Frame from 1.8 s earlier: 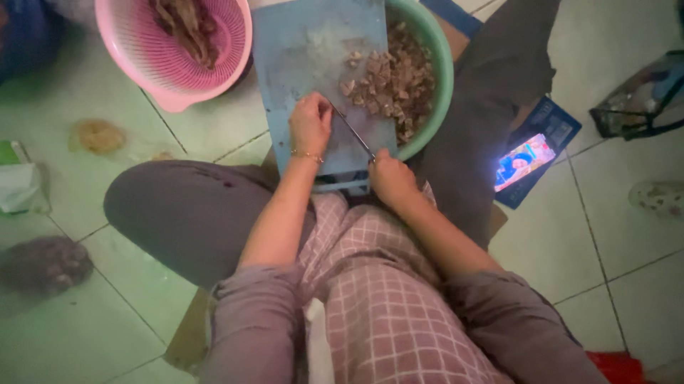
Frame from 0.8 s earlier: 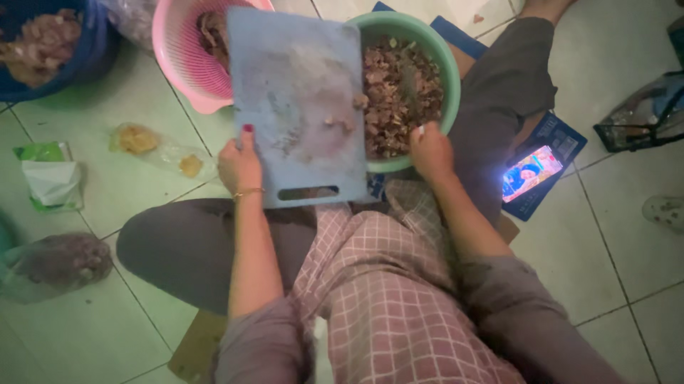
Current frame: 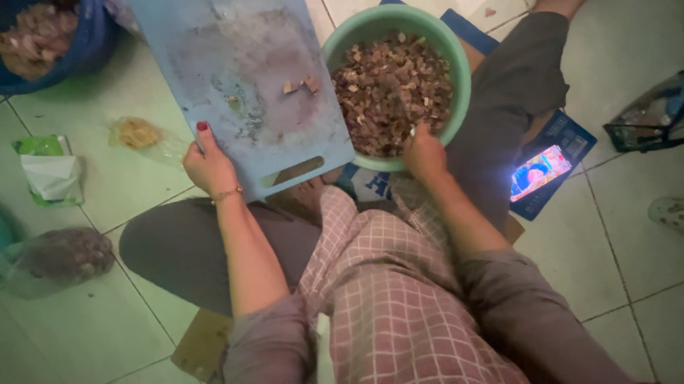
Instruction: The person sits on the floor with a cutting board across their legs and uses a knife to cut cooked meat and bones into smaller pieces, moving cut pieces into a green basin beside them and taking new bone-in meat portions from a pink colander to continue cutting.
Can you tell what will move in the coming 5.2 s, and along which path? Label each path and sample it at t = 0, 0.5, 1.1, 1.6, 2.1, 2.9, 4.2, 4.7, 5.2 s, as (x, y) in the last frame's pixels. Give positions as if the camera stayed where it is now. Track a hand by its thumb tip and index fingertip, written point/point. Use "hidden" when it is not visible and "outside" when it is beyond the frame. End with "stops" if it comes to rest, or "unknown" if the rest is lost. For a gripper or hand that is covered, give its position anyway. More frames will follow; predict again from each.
blue cutting board: (244, 83) (243, 84) (347, 90) (368, 92) stops
steel kitchen knife: (407, 109) (381, 124) (433, 104) (434, 105) (419, 110) (433, 119) (420, 117) (387, 120) (382, 121)
pink plastic colander: (216, 36) (216, 36) (216, 36) (216, 36) (244, 48) (247, 69) stops
bone-in cooked meat portion: (234, 32) (234, 32) (234, 32) (234, 32) (234, 32) (249, 41) (386, 74) (391, 76) (404, 71)
pile of chopped meat: (390, 94) (391, 92) (441, 88) stops
left hand: (202, 123)/(216, 153) (199, 123)/(215, 151) (291, 103)/(295, 134) (295, 102)/(271, 99) (284, 105)/(277, 113) (271, 87)/(237, 67) (362, 87)/(353, 84) (372, 77)/(340, 50) (357, 69)/(356, 66)
right hand: (409, 138)/(418, 131) (388, 150)/(391, 145) (423, 129)/(432, 132) (423, 132)/(432, 134) (413, 140)/(423, 143) (428, 151)/(436, 152) (410, 139)/(419, 139) (379, 150)/(384, 160) (379, 152)/(387, 157)

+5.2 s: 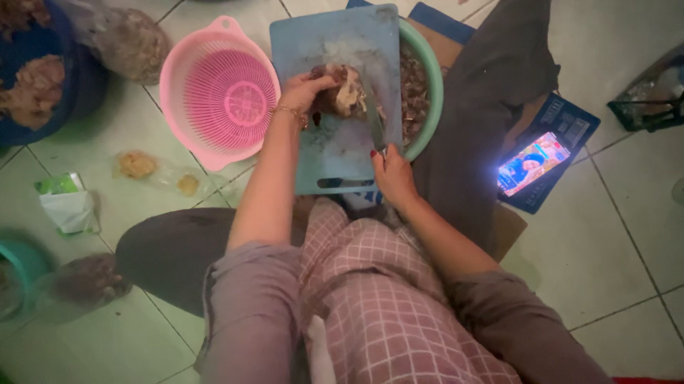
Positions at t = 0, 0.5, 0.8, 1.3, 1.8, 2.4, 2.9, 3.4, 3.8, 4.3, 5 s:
steel kitchen knife: (375, 122) (368, 129) (372, 134) (371, 127) (385, 124) (389, 115) (395, 121) (406, 133) (415, 139) (437, 136) (393, 127)
bone-in cooked meat portion: (344, 92) (339, 99) (333, 94) (335, 90) (344, 87) (348, 89) (352, 92) (342, 102) (339, 104) (367, 99) (351, 100)
left hand: (339, 76)/(339, 72) (320, 105)/(314, 74) (307, 105)/(310, 91) (332, 143)/(317, 127) (348, 118)/(339, 99) (352, 117)/(342, 100) (350, 119)/(342, 101) (346, 105)/(342, 93) (328, 78)/(325, 73) (369, 99)/(342, 88) (351, 100)/(345, 73)
right hand: (375, 154)/(384, 158) (377, 160)/(387, 161) (379, 162)/(389, 162) (387, 157)/(397, 156) (414, 148)/(420, 148) (420, 139)/(422, 134) (424, 146)/(429, 143) (427, 163)/(435, 159) (422, 171)/(433, 172) (438, 168)/(450, 171) (394, 156)/(405, 162)

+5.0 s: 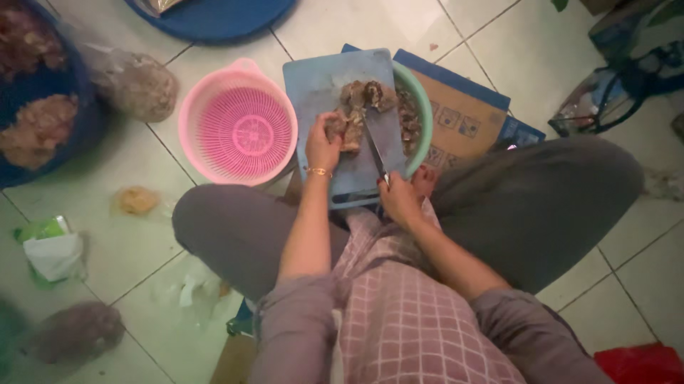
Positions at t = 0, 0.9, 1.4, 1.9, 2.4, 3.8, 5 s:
steel kitchen knife: (376, 153) (353, 166) (338, 154) (343, 159) (365, 174) (344, 143) (368, 145)
bone-in cooked meat portion: (346, 128) (338, 131) (332, 132) (332, 129) (338, 130) (337, 113) (337, 113)
small dark meat bone: hidden hidden hidden hidden hidden (339, 152) (295, 100)
left hand: (339, 130)/(334, 106) (325, 150)/(314, 127) (325, 153)/(310, 136) (322, 153)/(311, 137) (322, 147)/(311, 126) (334, 144)/(327, 138) (210, 48)/(186, 21)
right hand: (380, 178)/(389, 183) (368, 190)/(379, 190) (357, 174)/(363, 170) (360, 174)/(365, 172) (379, 190)/(389, 189) (363, 159)/(367, 158) (554, 158)/(561, 143)

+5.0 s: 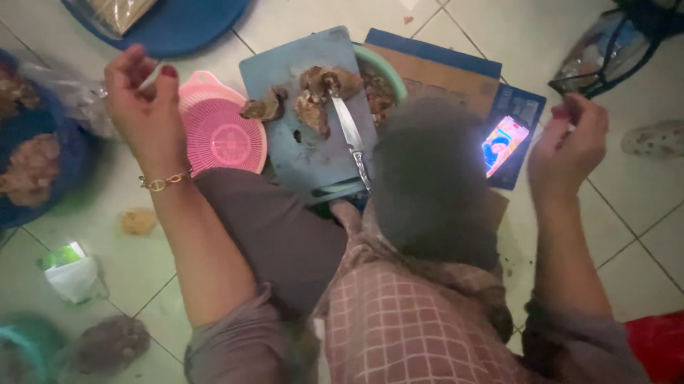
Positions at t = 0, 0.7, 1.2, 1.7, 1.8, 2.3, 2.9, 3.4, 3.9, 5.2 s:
steel kitchen knife: (352, 137) (352, 137) (354, 125) (376, 144) (379, 142) (344, 139) (290, 122) (283, 137) (277, 137) (376, 139)
bone-in cooked meat portion: (311, 112) (311, 112) (312, 111) (309, 104) (311, 107) (294, 124) hidden hidden hidden (337, 140)
left hand: (168, 68)/(139, 44) (275, 107)/(272, 97) (318, 110)/(295, 106) (325, 98)/(312, 101) (324, 97)/(317, 102) (305, 121)/(290, 112) (269, 122)/(280, 113) (284, 137)/(293, 127) (277, 134)/(291, 125) (330, 132)/(328, 123)
right hand: (556, 124)/(563, 107) (557, 84)/(587, 52) (357, 168)/(361, 148) (381, 170)/(390, 157) (380, 168)/(388, 156) (355, 166)/(362, 160) (324, 167)/(319, 134) (507, 149)/(514, 132) (558, 113)/(590, 77) (389, 170)/(401, 163)

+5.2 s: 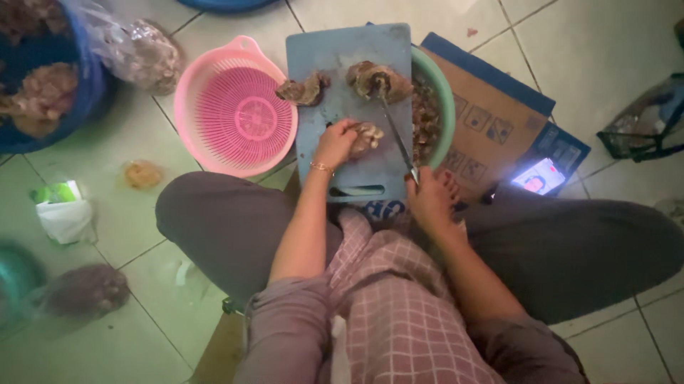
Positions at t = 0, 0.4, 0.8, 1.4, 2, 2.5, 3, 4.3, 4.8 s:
steel kitchen knife: (402, 145) (388, 152) (393, 162) (383, 145) (395, 159) (380, 147) (389, 174) (383, 154) (395, 176)
left hand: (356, 128)/(357, 117) (357, 146)/(350, 126) (367, 148)/(360, 132) (366, 142)/(368, 139) (366, 150)/(364, 137) (364, 152)/(361, 140) (363, 152)/(361, 140) (361, 147)/(356, 132) (366, 161)/(362, 141)
right hand: (407, 180)/(419, 175) (394, 182)/(406, 183) (409, 189)/(420, 187) (403, 171)/(406, 167) (408, 190)/(421, 184) (402, 185)/(419, 179) (410, 204)/(416, 203) (401, 183)/(410, 175) (403, 199)/(416, 198)

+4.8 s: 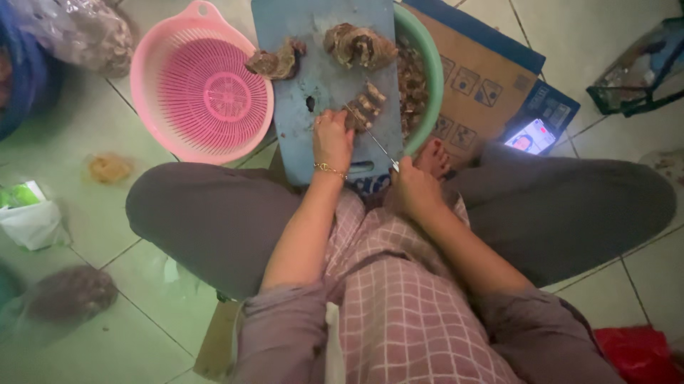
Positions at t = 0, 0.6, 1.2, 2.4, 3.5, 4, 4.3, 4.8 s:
steel kitchen knife: (382, 147) (374, 141) (376, 148) (359, 121) (364, 123) (372, 135) (364, 115) (375, 141)
bone-in cooked meat portion: (356, 116) (355, 119) (353, 117) (331, 110) (350, 111) (354, 114) (358, 129) (354, 117)
left hand: (351, 133)/(346, 113) (349, 128)/(346, 119) (349, 129)/(343, 111) (333, 120)/(325, 103) (346, 124)/(349, 119) (345, 125)/(349, 119) (351, 139)/(352, 128) (349, 127)/(348, 120)
right hand: (392, 170)/(404, 168) (392, 158)/(405, 147) (397, 163)/(417, 147) (376, 150)/(383, 148) (373, 143)/(383, 142) (381, 157)/(392, 157) (376, 139)/(387, 137) (386, 165)/(399, 166)

